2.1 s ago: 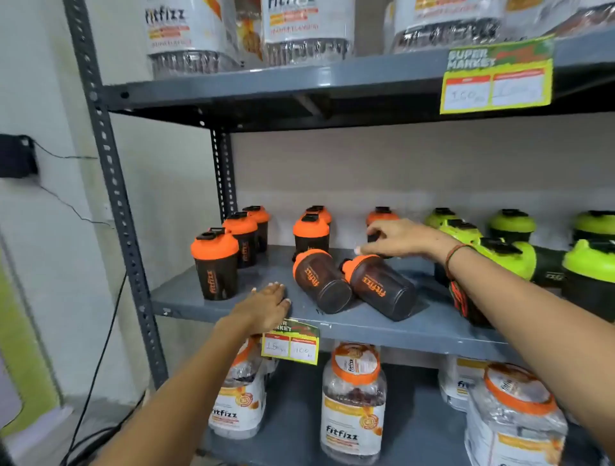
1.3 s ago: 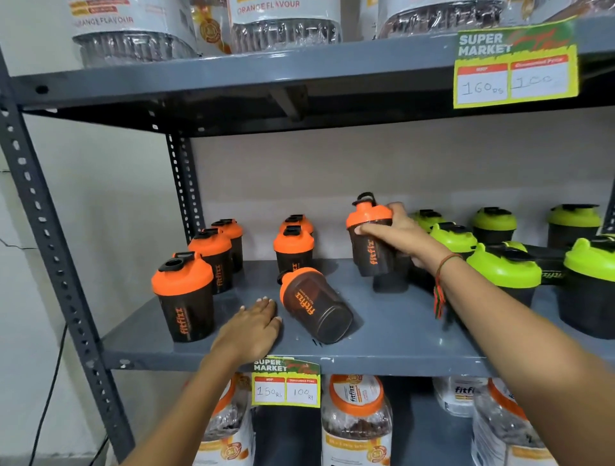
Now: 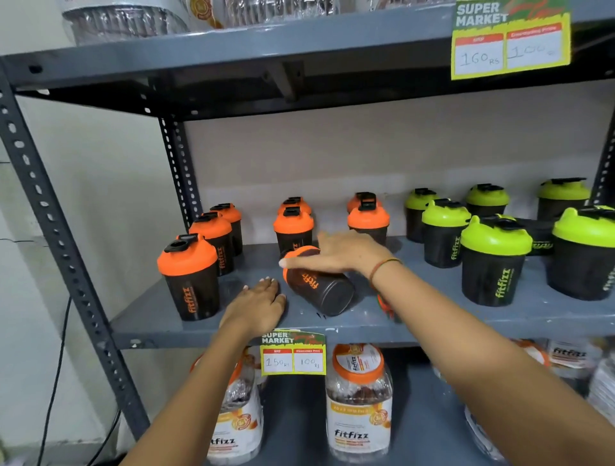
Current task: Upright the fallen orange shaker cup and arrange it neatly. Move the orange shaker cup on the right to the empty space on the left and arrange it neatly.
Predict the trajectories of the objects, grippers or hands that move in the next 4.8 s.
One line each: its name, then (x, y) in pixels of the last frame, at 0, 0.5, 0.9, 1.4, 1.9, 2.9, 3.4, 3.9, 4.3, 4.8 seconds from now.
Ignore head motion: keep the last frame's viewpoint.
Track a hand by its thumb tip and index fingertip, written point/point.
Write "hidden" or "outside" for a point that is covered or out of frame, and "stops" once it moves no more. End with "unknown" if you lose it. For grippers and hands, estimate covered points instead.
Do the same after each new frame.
orange-lidded black shaker cup: (319, 282) (334, 246) (380, 259) (384, 267) stops
orange-lidded black shaker cup: hidden hidden hidden outside outside outside outside outside (585, 112) (293, 256)
left hand: (282, 292)/(275, 276) (281, 293)/(275, 277) (281, 293)/(275, 277) (282, 293)/(276, 276) (310, 287)/(309, 280) unknown
right hand: (282, 263)/(318, 255) (311, 250)/(334, 230) (368, 269)/(383, 228) (370, 278)/(389, 235) (396, 242)/(419, 209) outside outside outside (537, 106)/(579, 77) (265, 264)/(308, 218)

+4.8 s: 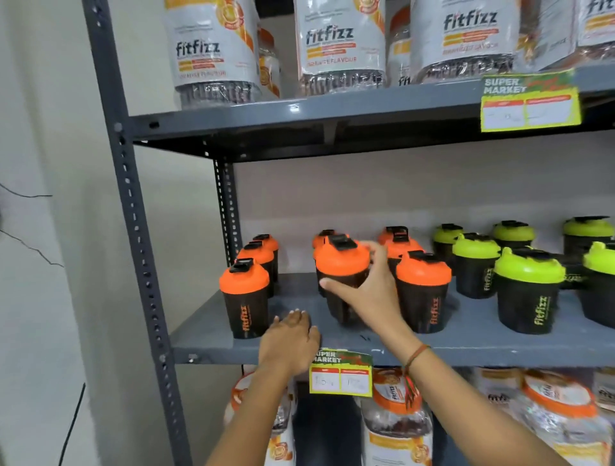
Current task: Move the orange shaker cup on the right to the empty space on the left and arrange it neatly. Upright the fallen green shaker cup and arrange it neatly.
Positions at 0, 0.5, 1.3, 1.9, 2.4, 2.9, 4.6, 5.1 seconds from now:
orange-lidded black shaker cup: (344, 279) (334, 294) (333, 295) (333, 295) (333, 295) (333, 295) hidden hidden
green-lidded black shaker cup: (572, 274) (572, 274) (572, 274) (572, 274) (559, 261) (568, 248) (582, 246) (582, 246)
left hand: (313, 325)/(306, 316) (312, 326)/(306, 325) (428, 329)/(432, 295) (498, 318)/(479, 299) (497, 314)/(490, 293) (495, 315)/(490, 296) unknown
right hand: (322, 284)/(358, 246) (307, 298)/(351, 266) (493, 272)/(521, 249) (594, 185)/(598, 177) (547, 279)/(521, 260) (544, 247)/(547, 233) unknown

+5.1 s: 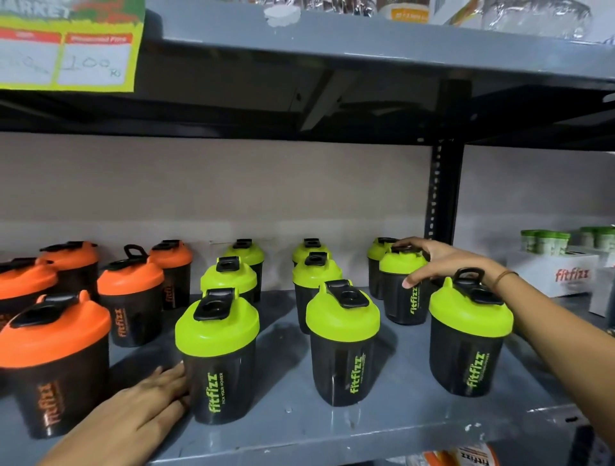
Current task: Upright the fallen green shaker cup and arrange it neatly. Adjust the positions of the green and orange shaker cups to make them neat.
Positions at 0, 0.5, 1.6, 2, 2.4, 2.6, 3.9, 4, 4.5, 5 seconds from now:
green-lidded black shaker cup: (315, 285) (315, 285) (315, 285) (315, 285) (315, 285) (315, 285) (323, 274) (326, 274) (317, 287) (317, 287)
green-lidded black shaker cup: (469, 334) (469, 334) (468, 336) (464, 338) (456, 338) stops

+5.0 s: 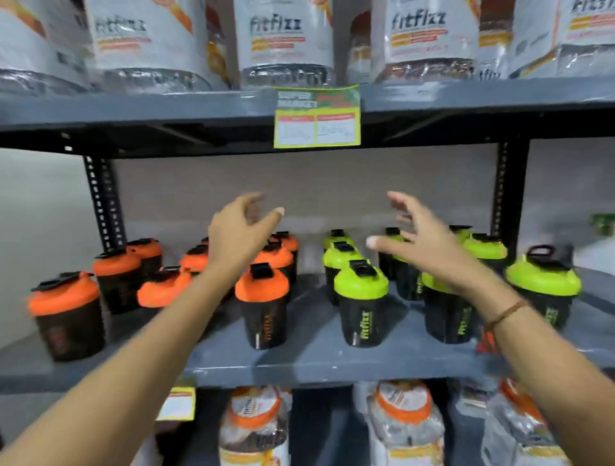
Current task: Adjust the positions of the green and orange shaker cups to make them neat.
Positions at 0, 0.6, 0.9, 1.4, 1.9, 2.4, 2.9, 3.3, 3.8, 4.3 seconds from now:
orange-lidded black shaker cup: (165, 296) (165, 296) (165, 296) (165, 296) (165, 296) (165, 296) (165, 296) (165, 296) (190, 309) (180, 311)
green-lidded black shaker cup: (362, 304) (361, 304) (348, 309) stops
left hand: (285, 210)/(267, 196) (277, 332)/(250, 301) (270, 336)/(252, 305) (236, 288)/(223, 263) (274, 247)/(259, 217) (277, 264)/(273, 239) (272, 242)/(257, 215) (80, 203)/(78, 182) (67, 347)/(64, 307) (69, 347)/(65, 315)
right hand: (369, 242)/(382, 196) (338, 320)/(374, 277) (323, 326)/(363, 282) (352, 280)/(377, 253) (336, 244)/(343, 222) (326, 265)/(334, 239) (322, 233)/(338, 208) (148, 248)/(193, 193) (132, 345)/(185, 289) (130, 342)/(163, 289)

